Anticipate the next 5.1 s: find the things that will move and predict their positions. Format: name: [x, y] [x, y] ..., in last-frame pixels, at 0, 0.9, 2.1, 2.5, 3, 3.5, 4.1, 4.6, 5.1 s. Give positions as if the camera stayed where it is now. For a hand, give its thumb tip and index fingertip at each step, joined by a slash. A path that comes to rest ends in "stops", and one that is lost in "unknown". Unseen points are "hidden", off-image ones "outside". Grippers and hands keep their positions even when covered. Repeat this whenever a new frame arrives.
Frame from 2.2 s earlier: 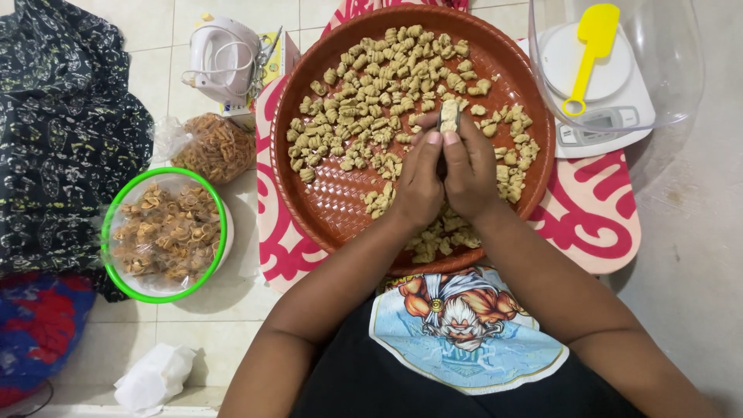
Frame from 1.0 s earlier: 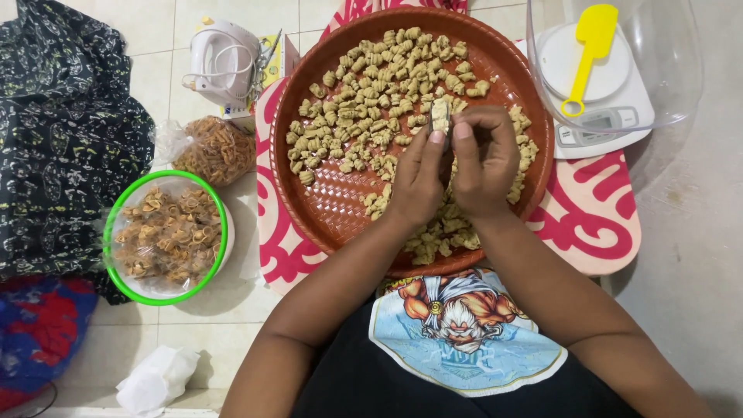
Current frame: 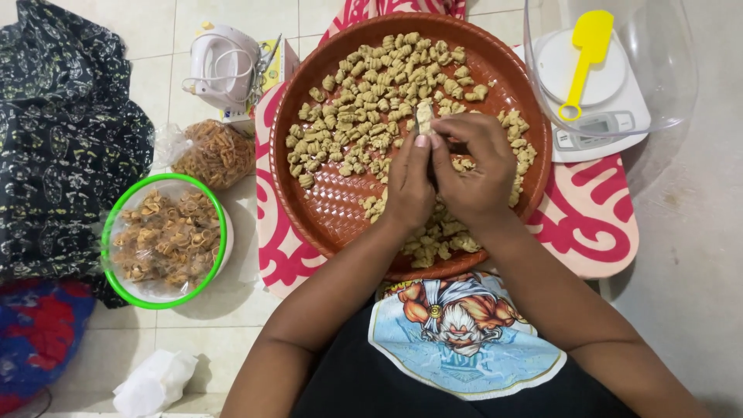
metal fork: [428, 142] [453, 150] hidden [460, 145] [460, 151] [448, 147] [455, 138] [448, 119] [454, 134]
small beige dough piece: [424, 117] [450, 121] [464, 114] [462, 118] [462, 121] [451, 120] [455, 109] [442, 85] [427, 105]
left hand: [427, 137]/[458, 134] [430, 130]/[463, 171] [469, 122]/[473, 171] [446, 114]/[471, 165] [444, 121]/[464, 170] [432, 112]/[451, 171] [441, 119]/[470, 152] [456, 114]/[470, 97] [443, 137]/[403, 70]
right hand: [435, 132]/[438, 119] [479, 130]/[462, 131] [522, 132]/[424, 120] [497, 138]/[429, 118] [500, 129]/[450, 175] [462, 152]/[425, 136] [479, 150]/[438, 153] [450, 173]/[436, 137] [471, 155]/[464, 139]

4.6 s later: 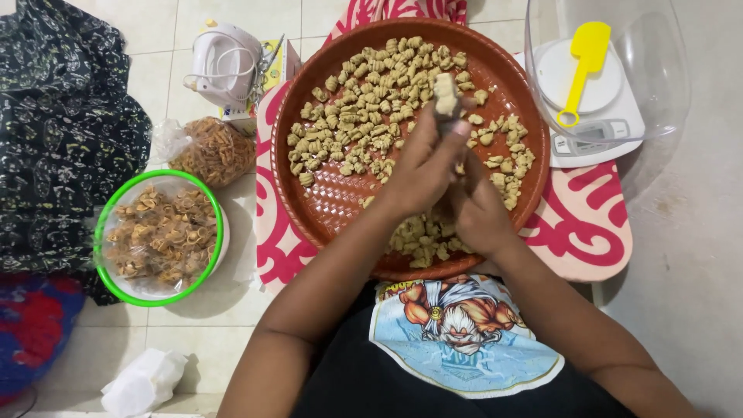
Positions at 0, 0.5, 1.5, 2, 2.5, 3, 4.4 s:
metal fork: [449, 125] [454, 140] [444, 146] stops
small beige dough piece: [445, 93] [428, 112] [414, 118] [411, 120] stops
left hand: [457, 120]/[471, 105] [444, 143]/[407, 78] [420, 125]/[411, 101] [417, 126]/[410, 107] [416, 128]/[403, 109] [416, 129]/[408, 119] [407, 122]/[401, 113]
right hand: [450, 177]/[437, 142] [470, 162]/[463, 146] [462, 159]/[455, 151] stops

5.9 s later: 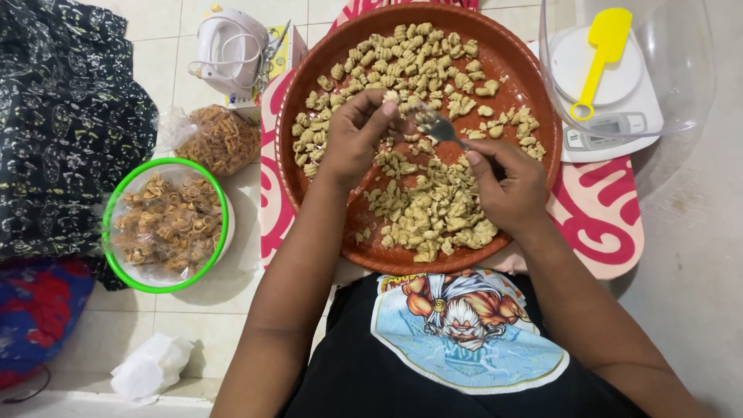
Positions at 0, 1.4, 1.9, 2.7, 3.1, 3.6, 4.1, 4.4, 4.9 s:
metal fork: [453, 138] [469, 133] [492, 127] [543, 141] [535, 144] [498, 160] [507, 129] [487, 95] [478, 110]
small beige dough piece: [391, 100] [323, 173] stops
small beige dough piece: hidden hidden hidden hidden hidden [465, 145] [442, 122] [448, 122] [449, 123]
left hand: [390, 106]/[395, 104] [341, 172]/[340, 157] [409, 171]/[412, 166] [444, 168]/[443, 151] [461, 164]/[459, 156] [454, 150]/[464, 140] [439, 132]/[435, 121] [439, 130]/[439, 126] [437, 131]/[440, 126]
right hand: [474, 149]/[467, 143] [484, 147]/[477, 133] [510, 148]/[497, 122] [577, 169]/[558, 150] [565, 174]/[544, 153] [535, 187]/[510, 168] [520, 147]/[494, 146] [456, 130]/[460, 122] [455, 127]/[454, 118]

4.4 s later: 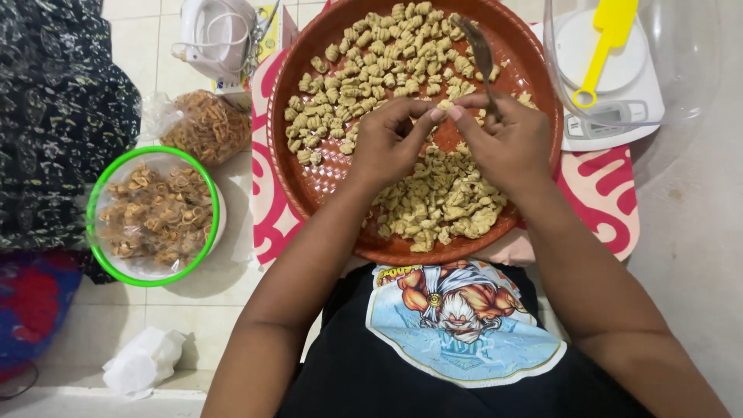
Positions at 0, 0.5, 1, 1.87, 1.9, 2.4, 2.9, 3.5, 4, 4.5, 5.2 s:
metal fork: [486, 79] [476, 94] [488, 89] [436, 104] [440, 103] [453, 91] [456, 91] [449, 83] [463, 86] [456, 88] [468, 94]
small beige dough piece: [446, 107] [446, 109] [452, 118] [439, 115] [440, 114] [444, 124] [441, 112] [442, 117] [446, 121] [437, 107] [445, 120]
right hand: [454, 115]/[459, 108] [453, 112]/[452, 103] [467, 113]/[455, 108] [448, 115]/[452, 110] [449, 114]/[454, 108] [457, 123]/[454, 123] [456, 117]/[454, 111] [456, 117]/[454, 112] [458, 109]/[453, 114] [443, 119]/[455, 113] [458, 128]/[454, 121]

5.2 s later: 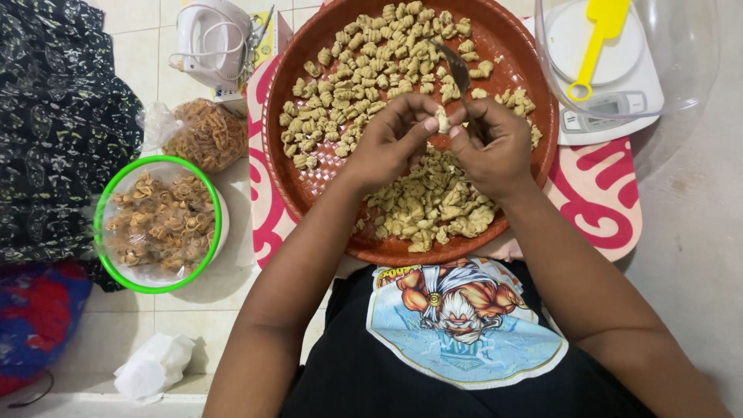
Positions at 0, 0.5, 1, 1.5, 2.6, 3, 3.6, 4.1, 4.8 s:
metal fork: [463, 93] [461, 84] [461, 79] [446, 81] [456, 80] [461, 84] [471, 76] [457, 84] [424, 113]
small beige dough piece: [441, 120] [443, 116] [447, 115] [441, 115] [444, 123] [442, 109] [445, 121] [444, 115] [426, 136]
right hand: [454, 127]/[450, 121] [451, 117]/[453, 109] [457, 110]/[450, 106] [452, 110]/[450, 107] [454, 114]/[446, 112] [449, 110]/[450, 100] [457, 112]/[446, 107] [446, 117]/[440, 105] [432, 134]/[429, 125]

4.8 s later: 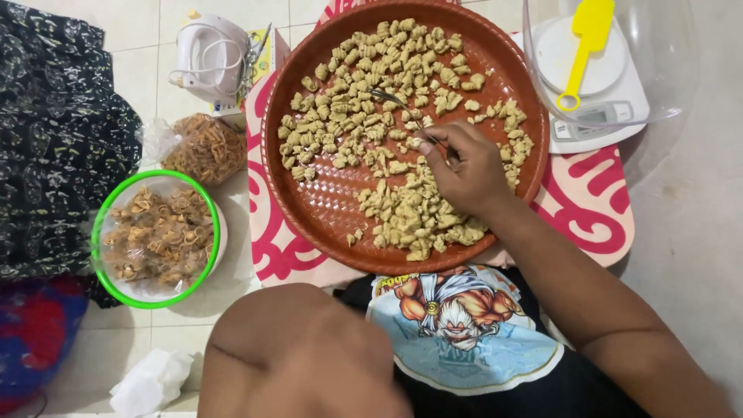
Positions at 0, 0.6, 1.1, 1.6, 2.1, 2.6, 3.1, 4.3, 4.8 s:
metal fork: [414, 121] [411, 125] [419, 118] [461, 81] [445, 100] [431, 106] [432, 95] [449, 59] [460, 72]
small beige dough piece: [417, 143] [413, 142] [423, 134] [459, 115] [447, 121] [438, 124] [439, 115] [438, 90] [438, 95]
right hand: [423, 142]/[420, 132] [424, 141]/[418, 132] [433, 133]/[426, 122] [468, 122]/[472, 111] [459, 124]/[459, 116] [449, 126]/[446, 116] [447, 123]/[443, 103] [449, 86]/[444, 84] [443, 98]/[446, 89]

